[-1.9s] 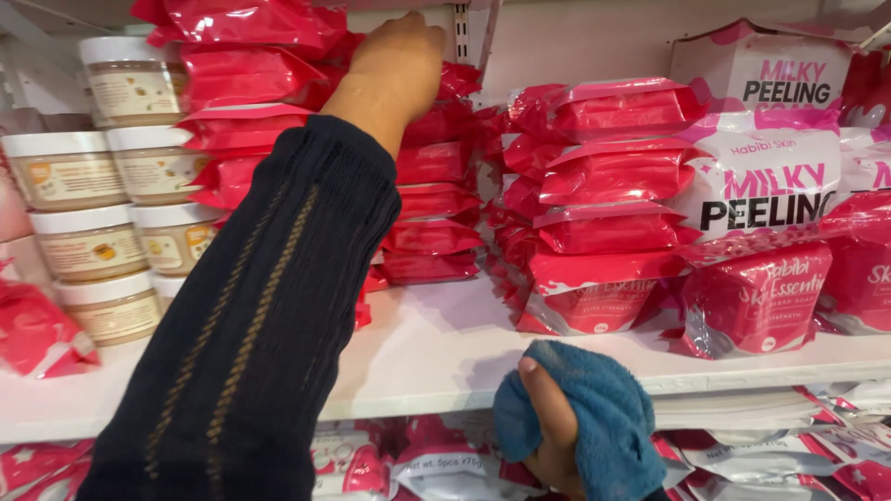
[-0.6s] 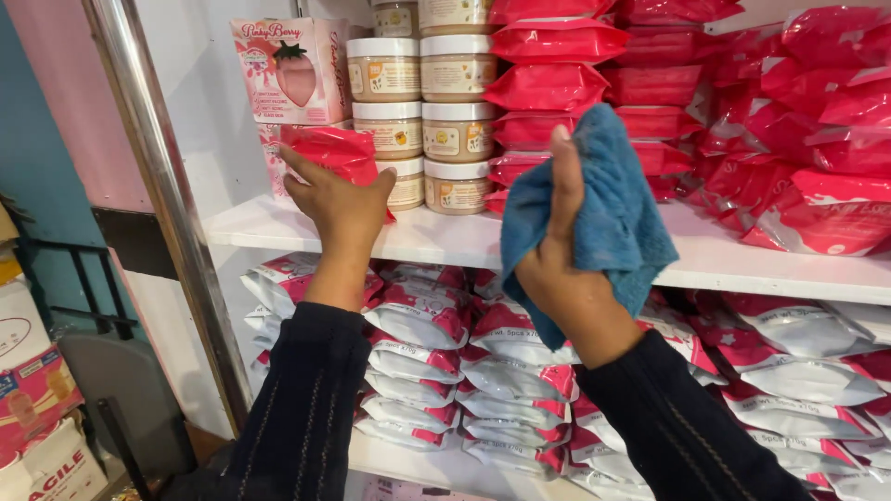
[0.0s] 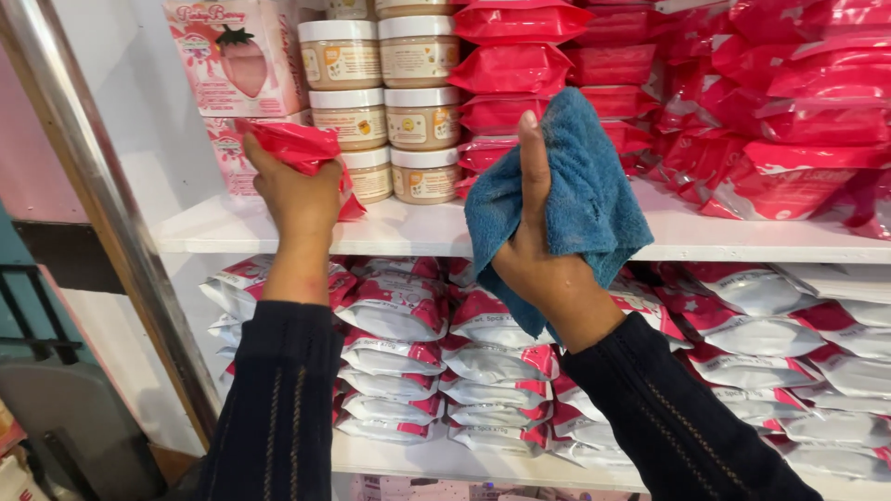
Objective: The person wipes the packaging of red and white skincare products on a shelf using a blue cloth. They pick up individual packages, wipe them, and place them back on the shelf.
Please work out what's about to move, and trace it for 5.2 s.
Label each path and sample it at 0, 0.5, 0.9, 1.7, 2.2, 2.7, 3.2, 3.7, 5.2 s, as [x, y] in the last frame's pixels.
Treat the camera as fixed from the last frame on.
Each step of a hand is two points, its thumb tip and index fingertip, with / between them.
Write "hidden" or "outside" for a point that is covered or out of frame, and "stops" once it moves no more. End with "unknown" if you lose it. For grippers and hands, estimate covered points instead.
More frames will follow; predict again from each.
blue cloth: [571, 206] [716, 274] [879, 425] outside [862, 484] [888, 473] [799, 494] outside [847, 439]
red Habibi soap pouch: [301, 164] [548, 228] [699, 328] [742, 371] [721, 380] [736, 376] [779, 369] [734, 417] [664, 386]
left hand: [336, 164]/[238, 134] [568, 270]/[512, 173] [734, 409]/[714, 318] [687, 400]/[770, 396] [665, 398]/[731, 361] [715, 418]/[752, 370] [769, 391]/[714, 335] [745, 423]/[724, 376] [664, 398]/[703, 384]
right hand: [490, 200]/[531, 120] [637, 263]/[781, 193] [768, 378]/[868, 322] [795, 439]/[863, 394] [761, 478]/[854, 439] [775, 464]/[877, 412] [821, 437]/[872, 383] [888, 422]/outside [741, 434]/[795, 374]

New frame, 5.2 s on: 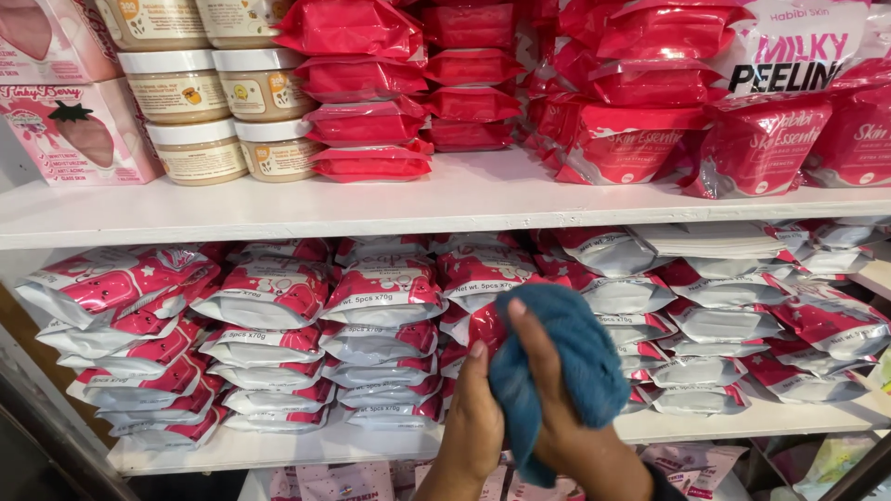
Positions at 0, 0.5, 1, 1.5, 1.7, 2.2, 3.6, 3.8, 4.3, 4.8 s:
blue cloth: [560, 365] [550, 384] [565, 380] [584, 399] [594, 397] [581, 408] [641, 355] [644, 350] [596, 400] [595, 373]
red Habibi soap pouch: [487, 337] [490, 319] [501, 333] [521, 343] [518, 332] [550, 338] [580, 334] [576, 332] [512, 314] [508, 302]
left hand: [473, 348]/[516, 331] [432, 338]/[473, 300] [434, 340]/[486, 310] [433, 328]/[490, 300] [425, 320]/[483, 288] [529, 316]/[515, 259] [601, 417]/[592, 314] [585, 398]/[555, 296] [545, 364]/[459, 280] [542, 352]/[468, 271]
right hand: [497, 372]/[508, 311] [494, 376]/[556, 336] [518, 372]/[587, 311] [552, 357]/[580, 284] [573, 354]/[606, 294] [584, 351]/[607, 293] [635, 317]/[659, 275] [653, 318]/[679, 272] [554, 395]/[594, 355] [548, 370]/[581, 330]

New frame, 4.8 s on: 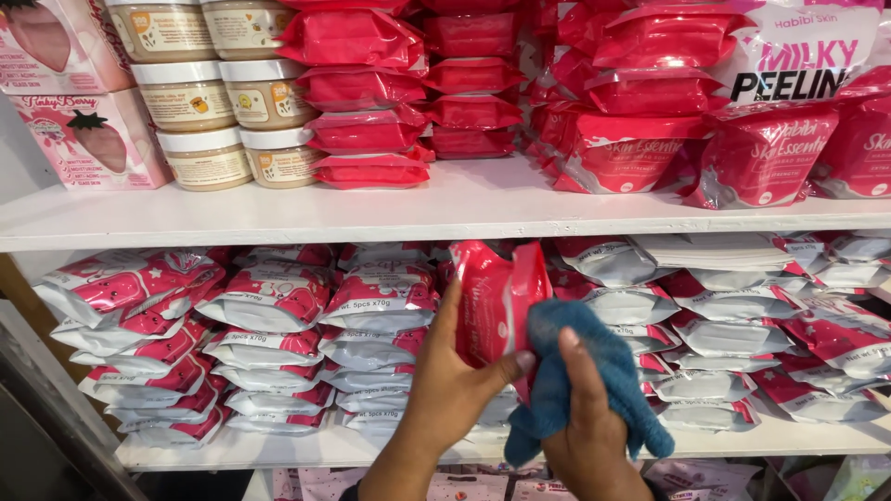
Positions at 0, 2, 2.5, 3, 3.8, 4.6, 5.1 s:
blue cloth: [585, 379] hidden hidden [639, 202] [614, 183] [596, 162] [711, 182]
red Habibi soap pouch: [501, 306] outside outside outside outside stops
left hand: [531, 356]/[463, 274] outside outside outside outside [514, 45]/outside [563, 152]/[560, 113]

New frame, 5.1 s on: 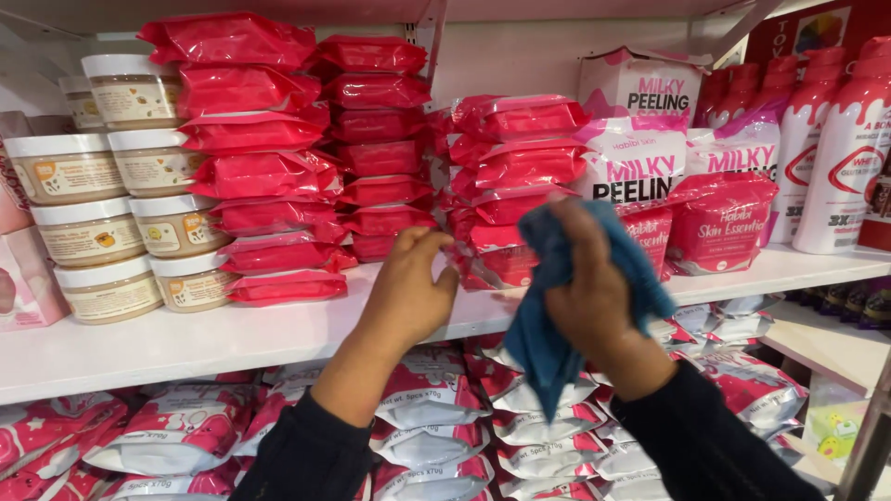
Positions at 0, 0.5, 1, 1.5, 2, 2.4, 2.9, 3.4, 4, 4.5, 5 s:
blue cloth: [578, 292] [689, 287] [682, 301] [678, 299] [633, 308] [438, 224] [430, 254] [431, 281] [426, 304] [678, 288] [681, 310]
red Habibi soap pouch: [640, 239] [640, 239] [640, 239] [640, 239] [640, 239] [640, 239] [640, 239] [640, 239] [640, 239] [640, 239] [611, 247]
left hand: [454, 269]/[447, 234] [485, 223]/[463, 179] [386, 170]/[352, 84] [371, 145]/[337, 56] [369, 174]/[335, 92] [359, 201]/[322, 128] [360, 238]/[321, 167] [368, 289]/[334, 222] [360, 279]/[361, 269] [546, 262]/[522, 271] [619, 284]/[554, 248]
right hand: [554, 256]/[564, 208] [649, 255]/[685, 199] [640, 271]/[692, 219] [638, 269]/[680, 223] [577, 291]/[600, 264] [402, 201]/[364, 143] [396, 223]/[375, 151] [391, 265]/[371, 205] [367, 299]/[343, 263] [646, 247]/[682, 210] [654, 267]/[700, 225]

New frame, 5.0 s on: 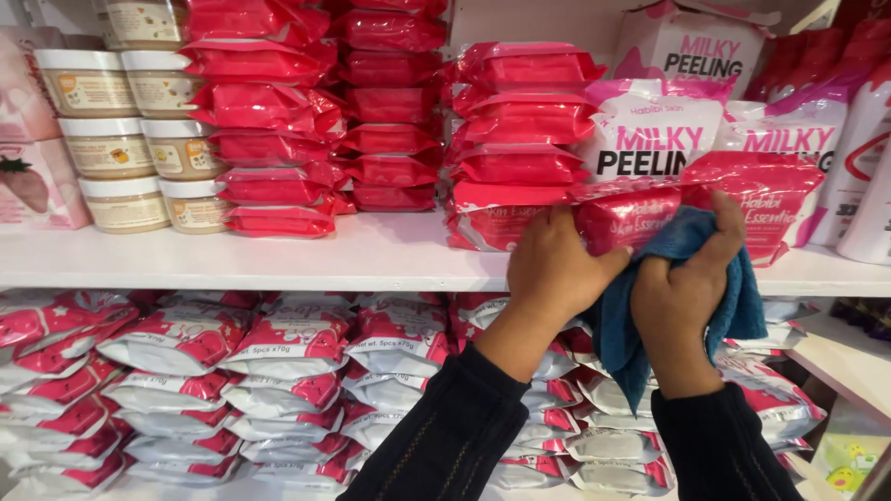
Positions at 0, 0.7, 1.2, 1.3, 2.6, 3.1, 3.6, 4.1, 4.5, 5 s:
blue cloth: [682, 285] [646, 284] [585, 286] [577, 284] [578, 270] [574, 270] [520, 311] [440, 354] [420, 393] [440, 381]
red Habibi soap pouch: [629, 218] [580, 228] [554, 227] [550, 226] [534, 215] [538, 210] [511, 227] [459, 275] [452, 313] [408, 340]
left hand: [623, 253]/[568, 212] [567, 258]/[516, 202] [527, 264]/[460, 201] [524, 264]/[471, 189] [515, 239]/[454, 174] [536, 239]/[488, 180] [446, 216]/[502, 234] [367, 269]/[445, 275] [356, 336]/[427, 337] [368, 359]/[414, 314]
right hand: [664, 241]/[716, 202] [630, 239]/[672, 196] [560, 233]/[637, 185] [560, 234]/[623, 187] [553, 233]/[603, 178] [562, 232]/[601, 188] [478, 285]/[501, 257] [411, 328]/[406, 289] [395, 373]/[388, 328] [398, 374]/[427, 304]

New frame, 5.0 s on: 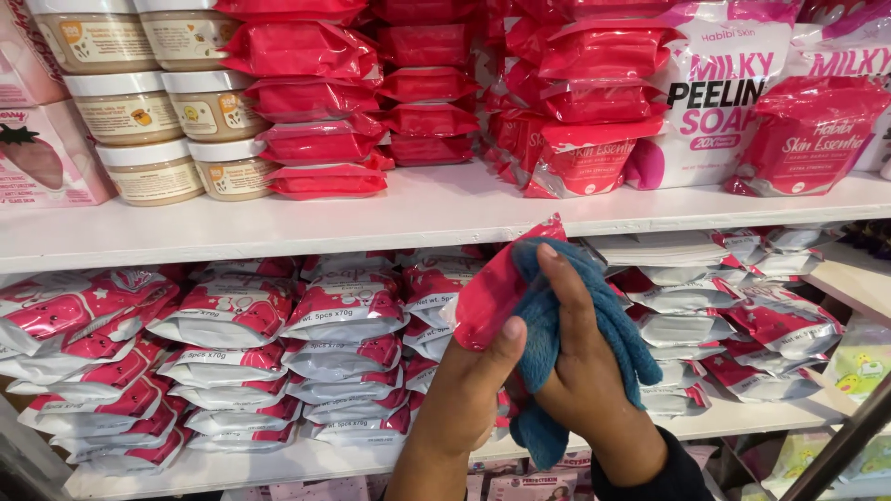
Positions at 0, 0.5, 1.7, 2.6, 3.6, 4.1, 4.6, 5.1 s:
blue cloth: [574, 334] [571, 363] [590, 365] [591, 372] [549, 408] [610, 314] [617, 370] [579, 334]
red Habibi soap pouch: [504, 295] [504, 317] [494, 318] [507, 300] [461, 293] [520, 308] [549, 321] [495, 322]
left hand: [511, 319]/[529, 269] [479, 308]/[503, 278] [413, 304]/[471, 277] [498, 314]/[496, 283] [442, 304]/[451, 291] [496, 326]/[492, 294] [518, 327]/[488, 277] [496, 334]/[504, 289]
right hand: [518, 331]/[552, 256] [535, 398]/[551, 310] [547, 344]/[606, 276] [580, 328]/[646, 277] [513, 397]/[551, 378] [614, 307]/[675, 257] [598, 376]/[635, 318] [527, 340]/[568, 267]

